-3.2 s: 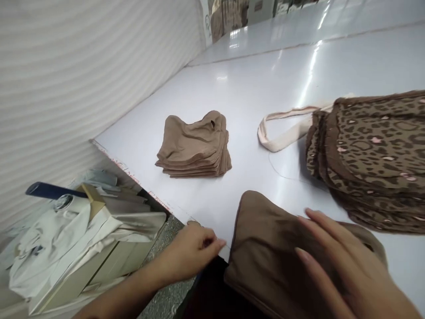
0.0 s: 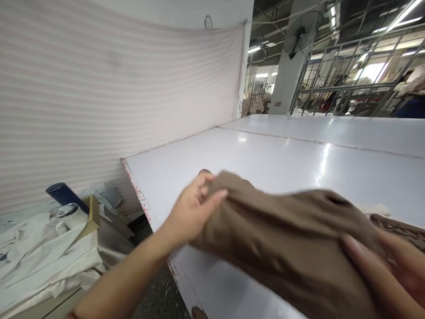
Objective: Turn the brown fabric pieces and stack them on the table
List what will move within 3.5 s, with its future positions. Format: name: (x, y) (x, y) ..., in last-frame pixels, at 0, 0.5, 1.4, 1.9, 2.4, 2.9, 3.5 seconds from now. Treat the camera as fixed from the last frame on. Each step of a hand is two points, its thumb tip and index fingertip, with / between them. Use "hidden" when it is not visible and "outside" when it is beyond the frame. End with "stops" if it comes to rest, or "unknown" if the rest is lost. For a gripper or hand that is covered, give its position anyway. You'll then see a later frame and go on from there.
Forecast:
plain brown fabric piece: (289, 239) (222, 194) (214, 196) stops
leopard-print fabric piece with brown lining: (405, 234) (405, 234) outside hidden hidden hidden hidden
left hand: (231, 191)/(222, 187) (211, 190)/(209, 171) outside outside outside unknown
right hand: (322, 210)/(315, 194) (236, 204)/(242, 185) outside unknown

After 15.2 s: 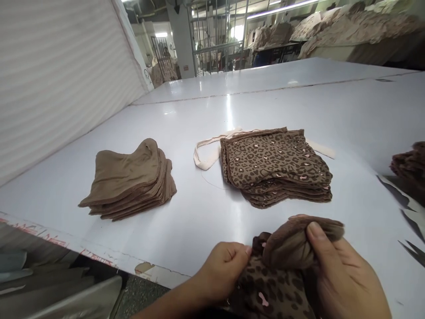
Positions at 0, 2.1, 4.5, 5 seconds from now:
leopard-print fabric piece with brown lining: (282, 266) (289, 247) (270, 266) (290, 242)
left hand: (253, 244)/(246, 271) (282, 272)/(260, 251) (247, 218)/(239, 240) (263, 245)/(259, 241)
right hand: (299, 231)/(288, 224) (267, 248)/(261, 244) unknown

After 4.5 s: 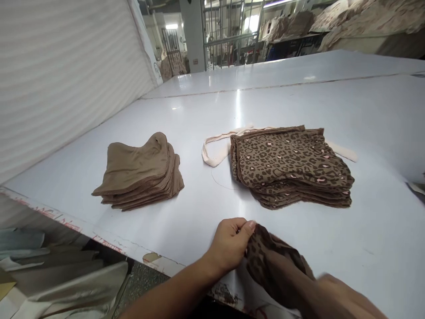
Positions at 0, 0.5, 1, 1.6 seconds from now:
leopard-print fabric piece with brown lining: (282, 270) (306, 247) (288, 246) (290, 256)
left hand: (259, 219)/(249, 240) (278, 249)/(272, 244) (259, 253)/(263, 262) (243, 239)/(243, 252)

